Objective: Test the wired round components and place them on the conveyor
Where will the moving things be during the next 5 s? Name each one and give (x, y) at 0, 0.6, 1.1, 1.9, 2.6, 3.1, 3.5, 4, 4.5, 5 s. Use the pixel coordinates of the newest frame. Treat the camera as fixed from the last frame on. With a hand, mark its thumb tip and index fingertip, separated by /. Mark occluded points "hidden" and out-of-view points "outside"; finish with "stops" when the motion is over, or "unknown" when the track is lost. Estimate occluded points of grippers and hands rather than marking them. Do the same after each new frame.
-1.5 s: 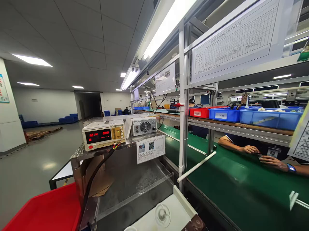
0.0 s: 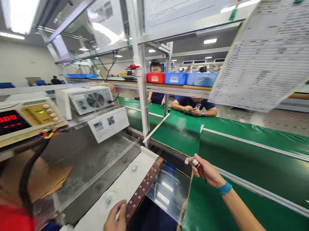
round component with red and black wires: (196, 164) (97, 212) (98, 211) (102, 205) (105, 203) (106, 202) (107, 202) (106, 203) stops
left hand: (125, 203)/(126, 202) outside outside (104, 227)/(106, 228) (116, 211)/(116, 217) (118, 208)/(116, 217) (118, 209)/(117, 217) (117, 212)/(116, 218) stops
right hand: (194, 155)/(188, 161) (98, 202)/(105, 210) (109, 194)/(107, 196) (106, 209)/(107, 200) stops

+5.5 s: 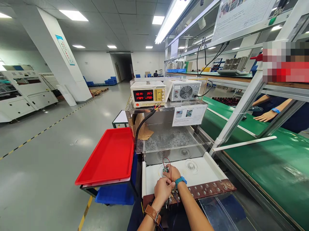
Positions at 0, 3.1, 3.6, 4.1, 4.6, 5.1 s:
round component with red and black wires: hidden hidden (175, 172) (166, 170) stops
left hand: (173, 184)/(171, 186) (184, 187)/(181, 178) (163, 200)/(165, 207) unknown

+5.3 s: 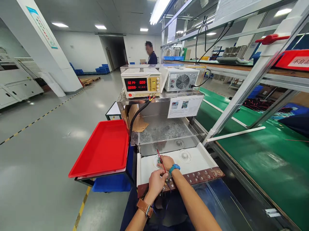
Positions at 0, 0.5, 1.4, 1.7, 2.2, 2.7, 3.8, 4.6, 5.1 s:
round component with red and black wires: (160, 161) (160, 161) (160, 161) (159, 161) (159, 160) (159, 160) (269, 164) (293, 167) (293, 167)
right hand: (159, 165)/(161, 160) (159, 164)/(161, 160) (159, 164)/(161, 160) (159, 164)/(161, 160) (159, 165)/(161, 159) (159, 164)/(161, 159) (261, 160)/(265, 164) outside outside

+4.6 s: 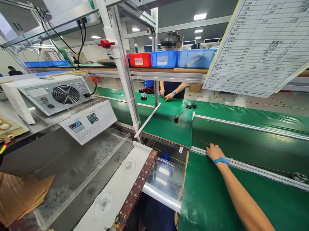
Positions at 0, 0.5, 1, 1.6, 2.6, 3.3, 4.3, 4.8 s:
round component with red and black wires: (211, 147) (198, 139) (90, 225) (89, 218) (97, 207) (97, 208) (168, 130) (176, 120)
right hand: (207, 147)/(210, 147) (199, 142)/(197, 133) outside/(85, 229) (96, 217)/(101, 204) (100, 214)/(103, 201) (99, 215)/(102, 202) (164, 130)/(167, 132) (201, 137)/(201, 135)

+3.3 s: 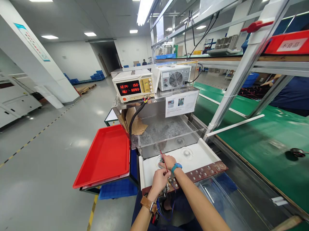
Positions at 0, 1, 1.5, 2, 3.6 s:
round component with red and black wires: (162, 158) (265, 153) (296, 151) stops
round component with red and black wires: hidden hidden hidden outside (164, 159)
left hand: (169, 172)/(170, 176) (174, 158)/(171, 156) unknown
right hand: (160, 163)/(163, 158) (257, 150)/(260, 155) outside outside (162, 162)/(163, 157)

